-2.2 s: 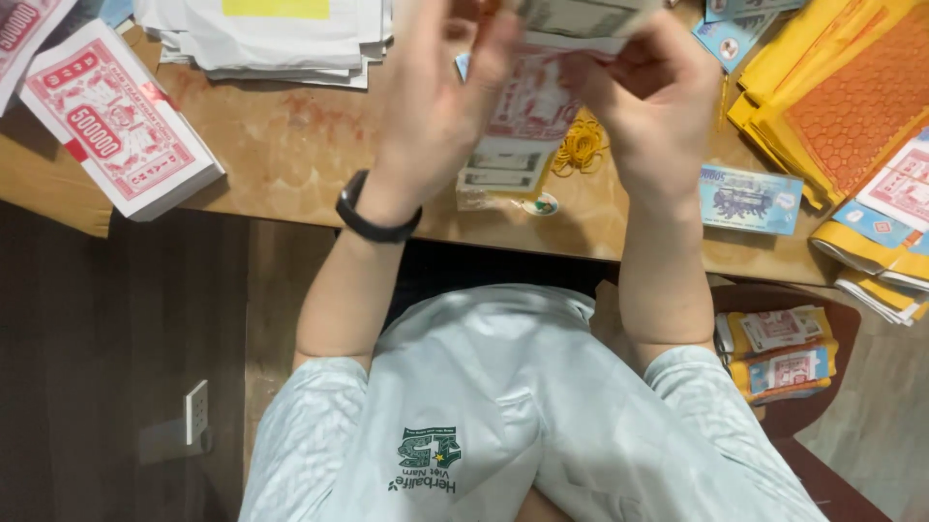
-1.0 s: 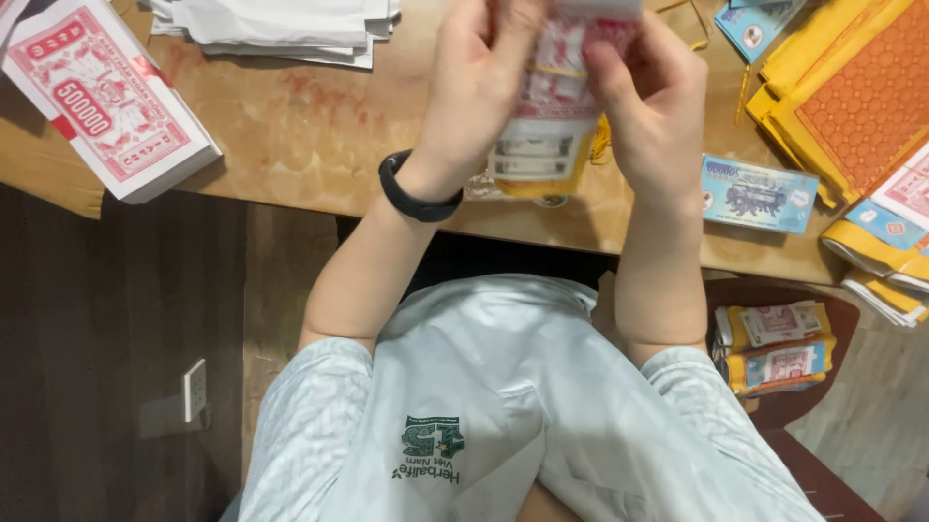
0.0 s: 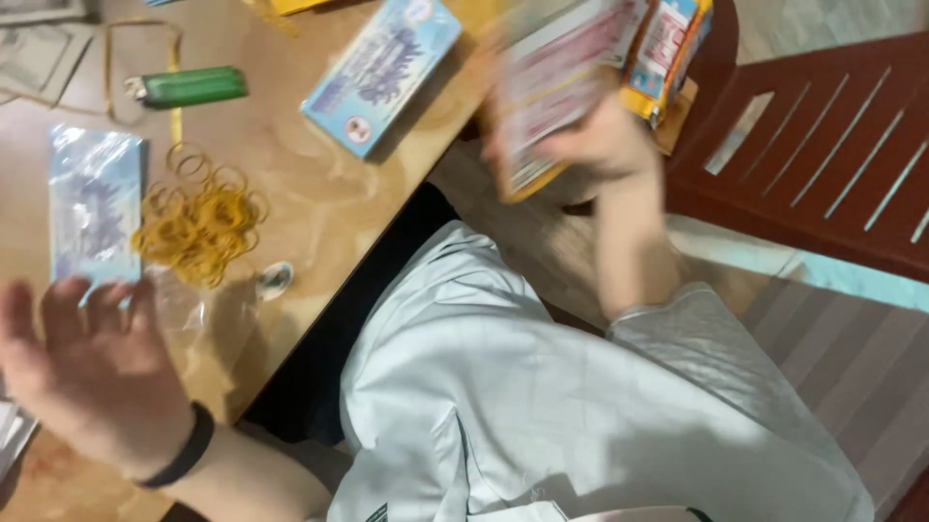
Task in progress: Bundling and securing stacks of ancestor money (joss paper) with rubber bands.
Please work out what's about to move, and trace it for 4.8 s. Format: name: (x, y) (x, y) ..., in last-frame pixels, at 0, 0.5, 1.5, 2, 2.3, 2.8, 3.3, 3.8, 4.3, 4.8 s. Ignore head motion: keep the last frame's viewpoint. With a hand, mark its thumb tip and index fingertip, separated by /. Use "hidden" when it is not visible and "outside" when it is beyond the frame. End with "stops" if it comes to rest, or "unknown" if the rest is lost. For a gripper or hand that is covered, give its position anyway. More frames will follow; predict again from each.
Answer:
banded joss paper bundle with red and dollar notes: (559, 80) (708, 80) (657, 65) stops
yellow joss paper with orange pattern: outside outside outside outside outside outside (69, 153) outside outside (82, 463)
left hand: (41, 365)/(35, 304) (29, 382)/(40, 363) (71, 417)/(43, 357) (91, 415)/(70, 385) (107, 392)/(86, 373) (101, 343)/(94, 315) (112, 183)/(90, 141) (217, 375)/(167, 338) (87, 459)/(99, 430) (124, 450)/(111, 415)
right hand: (541, 152)/(524, 76) (707, 86)/(719, 68) outside unknown

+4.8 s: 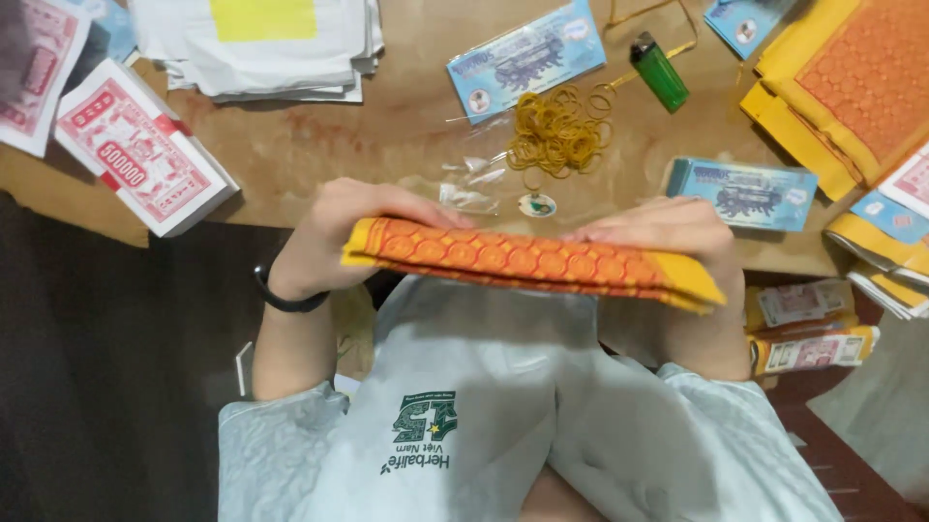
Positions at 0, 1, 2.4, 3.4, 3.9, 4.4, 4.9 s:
yellow joss paper with orange pattern: (530, 261) (508, 150) (530, 89) (542, 101) (573, 154) (561, 250) (582, 167)
white joss paper with yellow square: (264, 15) outside (520, 161) (527, 187) (544, 201) (657, 250) (667, 152)
left hand: (425, 242)/(437, 213) outside (509, 231)/(552, 206) (459, 203)/(473, 163) (468, 186)/(484, 181) (531, 183)/(572, 205) (566, 146)/(581, 121)
right hand: (609, 267)/(597, 237) (577, 161)/(570, 146) (604, 142)/(593, 115) (633, 171)/(637, 129) (649, 188)/(644, 140) (647, 176)/(615, 182) (669, 154)/(637, 91)

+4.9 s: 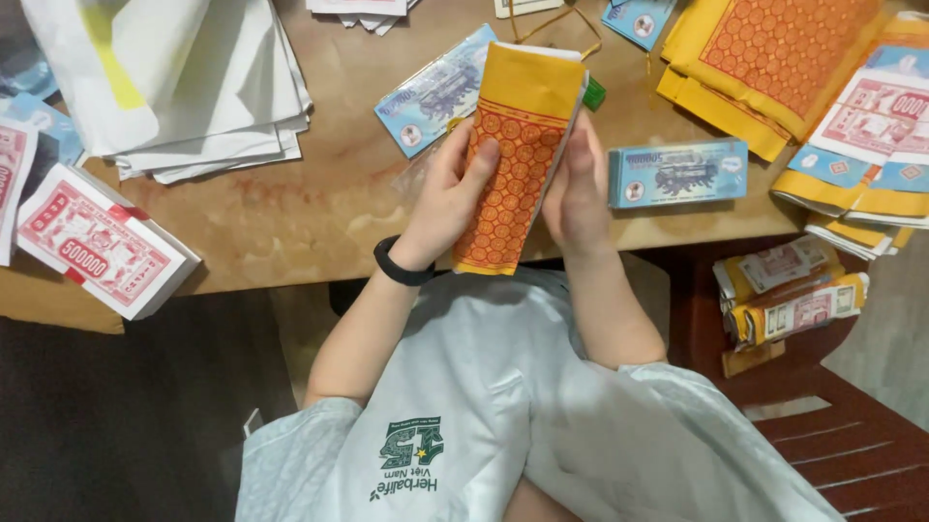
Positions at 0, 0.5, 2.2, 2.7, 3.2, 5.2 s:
yellow joss paper with orange pattern: (515, 160) (532, 137) (430, 145) (428, 158) (454, 136) (342, 71)
white joss paper with yellow square: (572, 130) (615, 68) (468, 132) (470, 151) (503, 138) (424, 65)
blue joss banknote: hidden hidden hidden outside hidden (395, 107)
left hand: (491, 143)/(507, 116) (499, 267)/(493, 205) (431, 148)/(436, 128) (429, 157)/(435, 136) (462, 118)/(464, 90) (380, 117)/(376, 78)
right hand: (580, 132)/(548, 78) (570, 85)/(570, 57) unknown

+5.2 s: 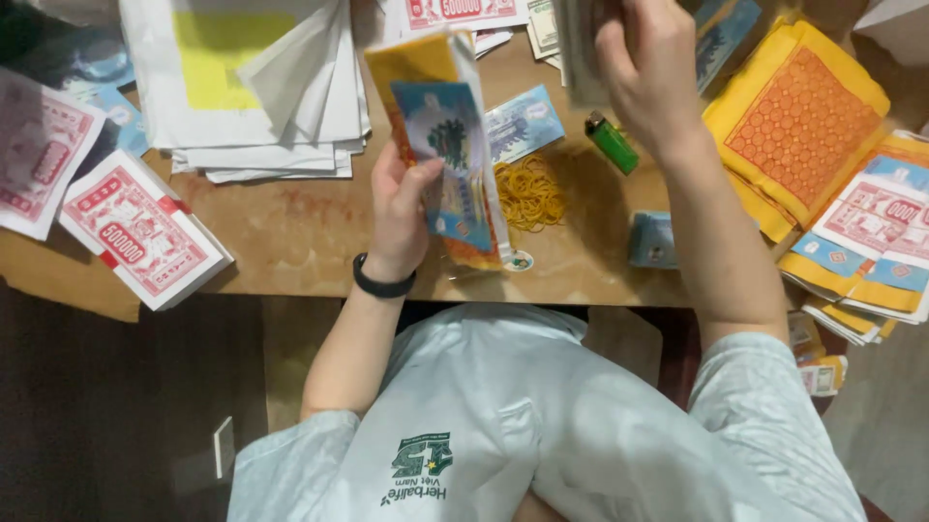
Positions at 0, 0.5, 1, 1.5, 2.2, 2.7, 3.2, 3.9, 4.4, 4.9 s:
yellow joss paper with orange pattern: (411, 123) (442, 109) (354, 139) (333, 147) (373, 102) (397, 112) (368, 113) (465, 89) (524, 72) (467, 60)
white joss paper with yellow square: (483, 130) (502, 70) (420, 133) hidden hidden hidden hidden (463, 55) hidden hidden
blue joss banknote: (447, 160) (476, 140) (398, 171) (384, 159) (420, 65) (445, 79) (400, 74) (465, 123) (539, 105) (478, 95)
dollar-style joss banknote: (581, 51) (520, 102) hidden hidden hidden hidden hidden hidden hidden hidden
red and white 500000 joss note: (457, 9) (453, 12) (449, 15) (456, 56) (468, 119) (469, 143) (473, 109) (476, 171) (540, 140) (497, 152)
left hand: (437, 167)/(438, 134) (458, 146)/(465, 94) (382, 179)/(376, 133) (367, 170)/(361, 133) (398, 131)/(391, 93) (431, 132)/(412, 91) (414, 128)/(394, 94) (442, 164)/(426, 107) (497, 154)/(477, 118) (458, 121)/(467, 97)
right hand: (612, 37)/(609, 24) (523, 145)/(497, 108) (478, 11)/(481, 0) unknown

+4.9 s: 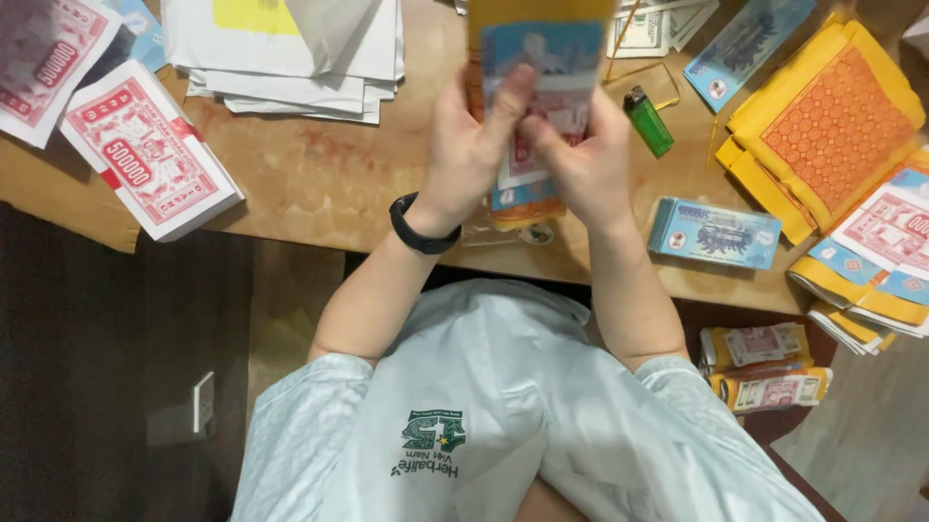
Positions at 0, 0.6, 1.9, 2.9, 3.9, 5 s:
yellow joss paper with orange pattern: (534, 17) (477, 175) (508, 31) (550, 89) (543, 104) (504, 15)
white joss paper with yellow square: hidden hidden hidden (557, 55) hidden outside
blue joss banknote: (540, 58) (477, 143) (502, 75) (541, 127) (534, 128) hidden
red and white 500000 joss note: (549, 123) (470, 67) (507, 146) (547, 193) (529, 193) hidden
yellow rubber band: hidden hidden (581, 156) (622, 171) hidden hidden
left hand: (523, 82)/(529, 58) (428, 46)/(450, 47) (478, 117)/(505, 121) (510, 160)/(536, 150) (510, 145)/(534, 140) (518, 91)/(511, 91)
right hand: (542, 115)/(549, 97) (566, 148)/(570, 133) (589, 150)/(593, 145) (626, 171)/(600, 169) (598, 168)/(577, 149) (534, 97)/(549, 70)

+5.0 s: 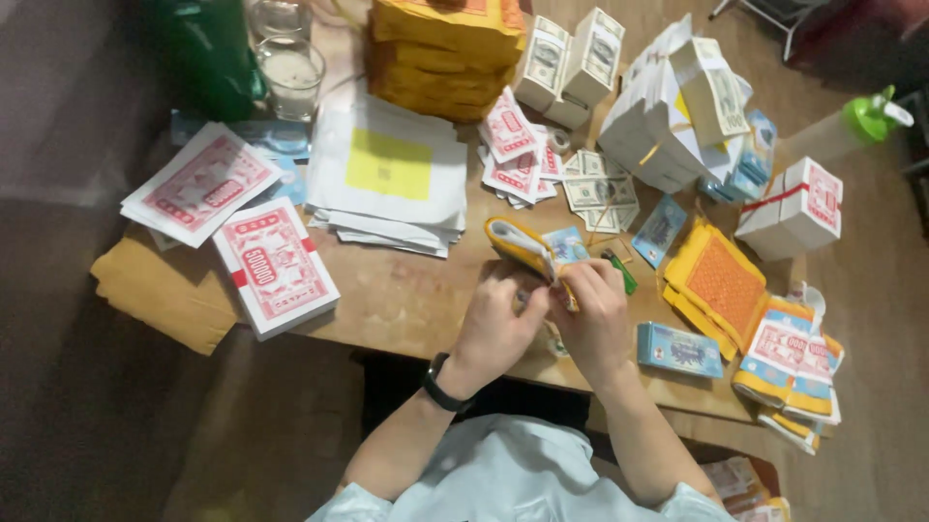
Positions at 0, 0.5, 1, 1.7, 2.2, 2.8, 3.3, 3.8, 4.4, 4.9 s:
yellow joss paper with orange pattern: (531, 254) (564, 286) (628, 246) (585, 223) (574, 218) (569, 229) (570, 286) (669, 330) (594, 362) (581, 360)
white joss paper with yellow square: (523, 241) (564, 281) (667, 258) hidden hidden hidden hidden hidden hidden hidden
blue joss banknote: hidden hidden (624, 267) (580, 246) (574, 237) (578, 244) (605, 249) hidden hidden hidden
dollar-style joss banknote: hidden hidden hidden hidden hidden hidden hidden (631, 353) (599, 339) (586, 332)
red and white 500000 joss note: hidden hidden (591, 276) (578, 287) (571, 282) (587, 288) (602, 285) (647, 298) (595, 290) (587, 286)
yellow rubber band: hidden hidden hidden hidden hidden (588, 285) (598, 286) (651, 297) (613, 290) (604, 284)
left hand: (547, 289)/(543, 289) (544, 291)/(567, 268) (539, 239)/(547, 245) (574, 260)/(575, 253) (573, 256)/(568, 252) (573, 274)/(575, 271) (574, 270)/(573, 248) (630, 323)/(633, 304) (613, 256)/(604, 256) (596, 250)/(587, 254)
right hand: (548, 296)/(558, 280) (561, 286)/(572, 271) (605, 281)/(620, 261) (593, 274)/(587, 259) (585, 275)/(575, 273) (609, 265)/(596, 267) (612, 270)/(601, 266) (642, 280)/(635, 285) (636, 285)/(622, 280) (617, 288)/(627, 281)

